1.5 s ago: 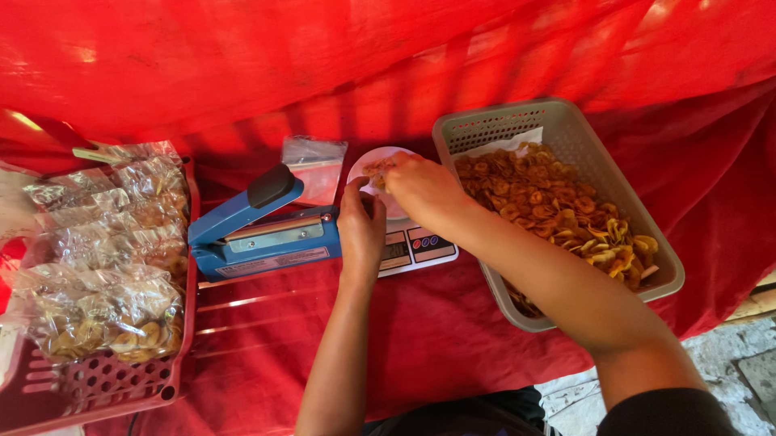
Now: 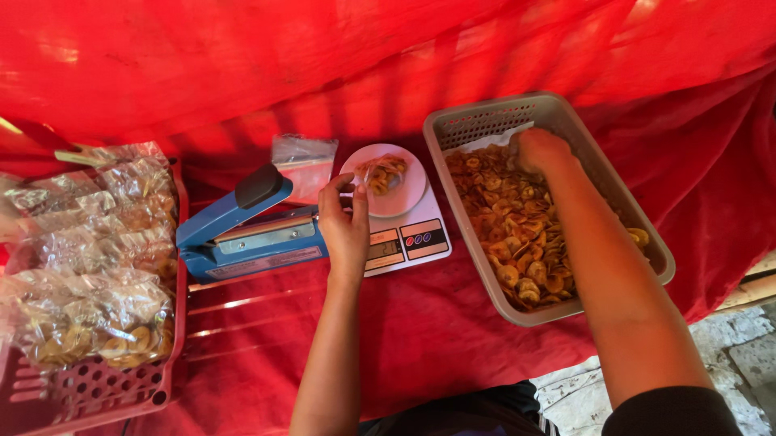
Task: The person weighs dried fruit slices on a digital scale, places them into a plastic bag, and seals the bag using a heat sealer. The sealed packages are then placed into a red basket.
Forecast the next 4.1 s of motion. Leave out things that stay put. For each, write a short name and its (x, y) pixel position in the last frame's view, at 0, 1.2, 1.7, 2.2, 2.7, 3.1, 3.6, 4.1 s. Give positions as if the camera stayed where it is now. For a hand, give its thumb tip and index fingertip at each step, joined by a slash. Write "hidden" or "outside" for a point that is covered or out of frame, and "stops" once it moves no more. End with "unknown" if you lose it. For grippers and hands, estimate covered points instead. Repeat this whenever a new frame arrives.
dried fruit slice: hidden hidden hidden hidden hidden hidden (402, 163) (379, 183)
left hand: (361, 186)/(351, 176) (378, 197)/(357, 177) (372, 199)/(356, 178) (370, 192)/(355, 176) (367, 192)/(356, 177) (363, 188)/(353, 177) (356, 186)/(348, 173) (354, 189)/(346, 175)
right hand: (517, 165)/(514, 154) (428, 157)/(433, 151) (389, 177)/(378, 173) (489, 143)/(490, 131) (516, 164)/(512, 154) (480, 149)/(493, 138) (409, 166)/(421, 158) (391, 176)/(388, 172)

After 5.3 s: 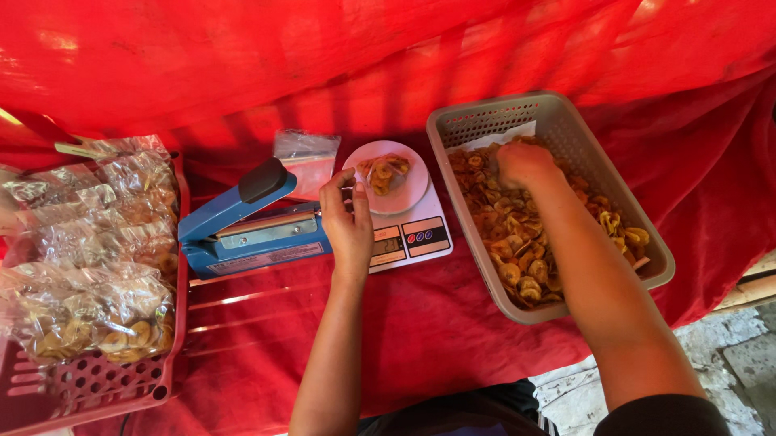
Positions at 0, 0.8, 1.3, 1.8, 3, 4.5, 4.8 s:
right hand: (512, 180)/(496, 172) (396, 198)/(397, 187) (443, 153)/(444, 147) (527, 172)/(525, 162) (391, 186)/(392, 184) (423, 162)/(429, 155) (423, 164)/(431, 160)

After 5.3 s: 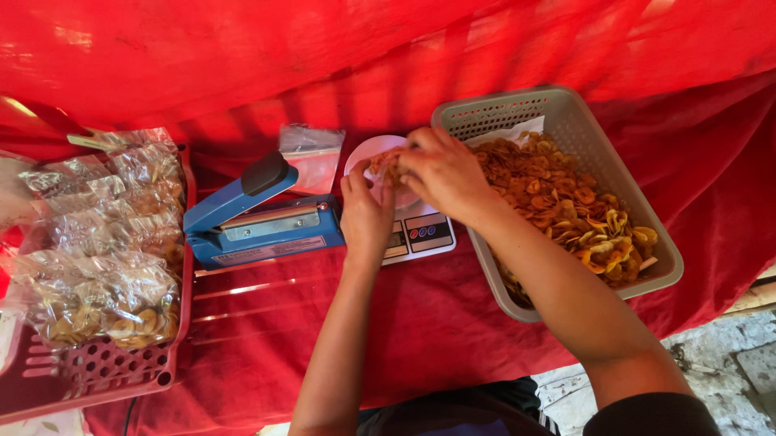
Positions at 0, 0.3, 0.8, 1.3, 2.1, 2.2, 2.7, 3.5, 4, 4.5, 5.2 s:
clear plastic bag of fruit slices: (387, 167) (376, 165) (388, 168) (384, 170) (392, 169) (392, 169) (391, 170) (387, 148) (382, 142) (384, 165) (381, 168)
left hand: (390, 182)/(365, 159) (378, 187)/(365, 167) (383, 188)/(369, 168) (383, 191)/(370, 169) (366, 180)/(358, 170) (366, 180)/(358, 170) (385, 189)/(374, 169) (370, 115)/(363, 117) (357, 117)/(349, 120) (374, 161)/(360, 161) (349, 157)/(344, 158)
right hand: (407, 181)/(410, 168) (391, 180)/(391, 167) (412, 180)/(414, 172) (405, 191)/(403, 170) (463, 160)/(476, 135) (460, 159)/(472, 135) (430, 162)/(441, 149) (408, 117)/(406, 113) (403, 110)/(405, 104) (400, 164)/(402, 149) (439, 131)/(450, 124)

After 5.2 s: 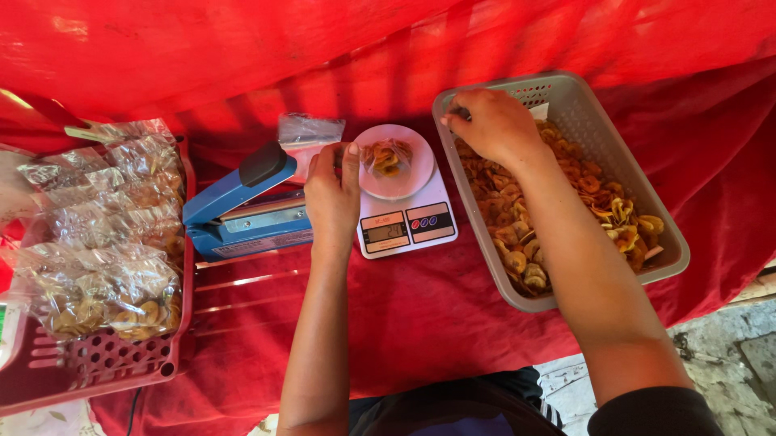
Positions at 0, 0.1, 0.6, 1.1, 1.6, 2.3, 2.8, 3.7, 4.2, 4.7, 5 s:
clear plastic bag of fruit slices: (387, 157) (387, 157) (388, 151) (393, 143) (393, 145) (398, 142) (394, 146) (395, 151) (383, 139) (387, 140) (384, 145)
left hand: (354, 146)/(349, 147) (355, 146)/(349, 148) (365, 147)/(358, 147) (361, 128)/(355, 128) (362, 114)/(349, 118) (363, 115)/(354, 117) (364, 117)/(355, 113) (360, 140)/(381, 140) (338, 129)/(362, 128) (372, 93)/(345, 70) (394, 83)/(373, 75)
right hand: (446, 120)/(457, 113) (445, 122)/(456, 116) (417, 164)/(412, 161) (418, 133)/(419, 125) (419, 135)/(423, 125) (423, 124)/(427, 116) (415, 128)/(413, 119) (421, 115)/(419, 90) (412, 124)/(404, 125) (410, 121)/(402, 127) (407, 125)/(399, 130)

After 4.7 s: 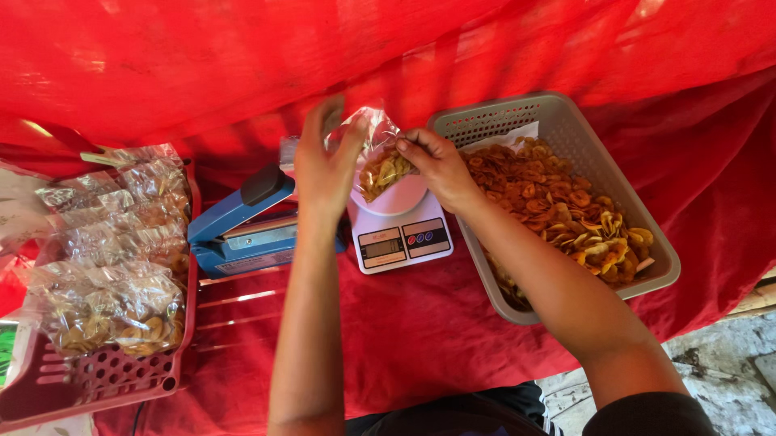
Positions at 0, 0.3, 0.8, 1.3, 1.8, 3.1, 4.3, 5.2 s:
clear plastic bag of fruit slices: (380, 161) (375, 167) (377, 170) (384, 168) (385, 162) (387, 170) (357, 178) (290, 218)
left hand: (363, 119)/(338, 97) (383, 109)/(365, 101) (393, 112)/(365, 103) (386, 111)/(357, 123) (379, 133)/(367, 132) (341, 154)/(365, 149) (336, 183)/(329, 182) (291, 227)/(295, 230)
right hand: (402, 143)/(395, 148) (399, 146)/(392, 151) (399, 149)/(390, 152) (404, 148)/(397, 152) (412, 143)/(405, 143) (416, 131)/(414, 128) (353, 133)/(349, 135) (251, 203)/(237, 202)

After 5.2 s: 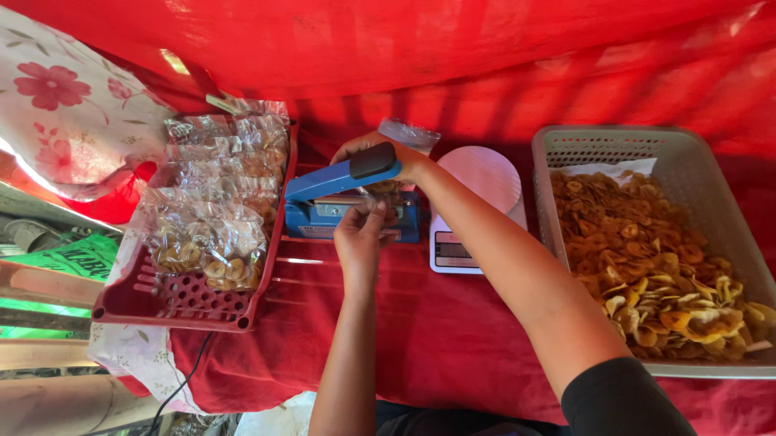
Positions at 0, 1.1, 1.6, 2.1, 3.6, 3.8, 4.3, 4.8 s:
clear plastic bag of fruit slices: (381, 194) (359, 193) (353, 195) (350, 199) (359, 193) (357, 192) (355, 195) (356, 203)
left hand: (381, 203)/(382, 206) (390, 227)/(392, 220) (340, 192)/(352, 199) (324, 204)/(333, 209) (342, 210)/(351, 214) stops
right hand: (349, 170)/(336, 167) (374, 207)/(363, 189) (375, 214)/(377, 208) (388, 208)/(386, 202) (402, 221)/(386, 195) (393, 230)/(378, 198) (342, 156)/(338, 139) (332, 159)/(339, 142)

